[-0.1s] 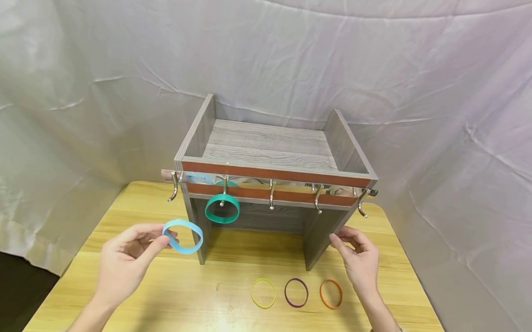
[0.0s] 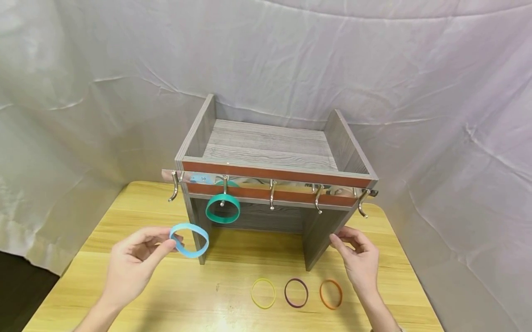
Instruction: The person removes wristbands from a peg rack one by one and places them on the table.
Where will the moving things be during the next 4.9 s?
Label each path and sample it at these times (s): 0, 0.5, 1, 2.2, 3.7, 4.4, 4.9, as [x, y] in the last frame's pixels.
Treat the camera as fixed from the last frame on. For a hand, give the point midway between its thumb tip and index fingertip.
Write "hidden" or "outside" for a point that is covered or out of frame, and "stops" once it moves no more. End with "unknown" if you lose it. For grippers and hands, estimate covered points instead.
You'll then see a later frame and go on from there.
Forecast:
light blue wristband: [190, 241] [208, 259] [224, 273] [238, 293] [234, 294] stops
left hand: [177, 239] [198, 255] [216, 269] [233, 284] [226, 290] [223, 270] [220, 247]

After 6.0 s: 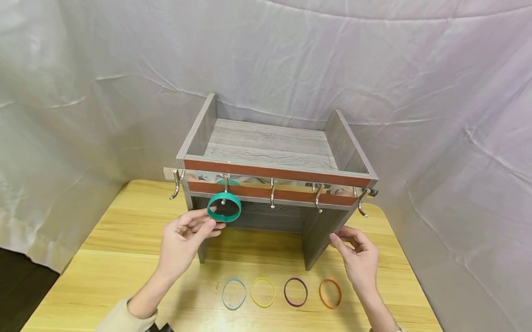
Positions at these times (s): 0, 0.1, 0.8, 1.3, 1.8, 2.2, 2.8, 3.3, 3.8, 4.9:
teal green wristband: [224, 207] [224, 207] [219, 207] [211, 218] [215, 224] [209, 244] [204, 265] [200, 286] [200, 295] [201, 295]
left hand: [217, 218] [217, 218] [208, 213] [199, 228] [199, 223] [194, 241] [192, 262] [189, 280] [191, 291] [192, 295]

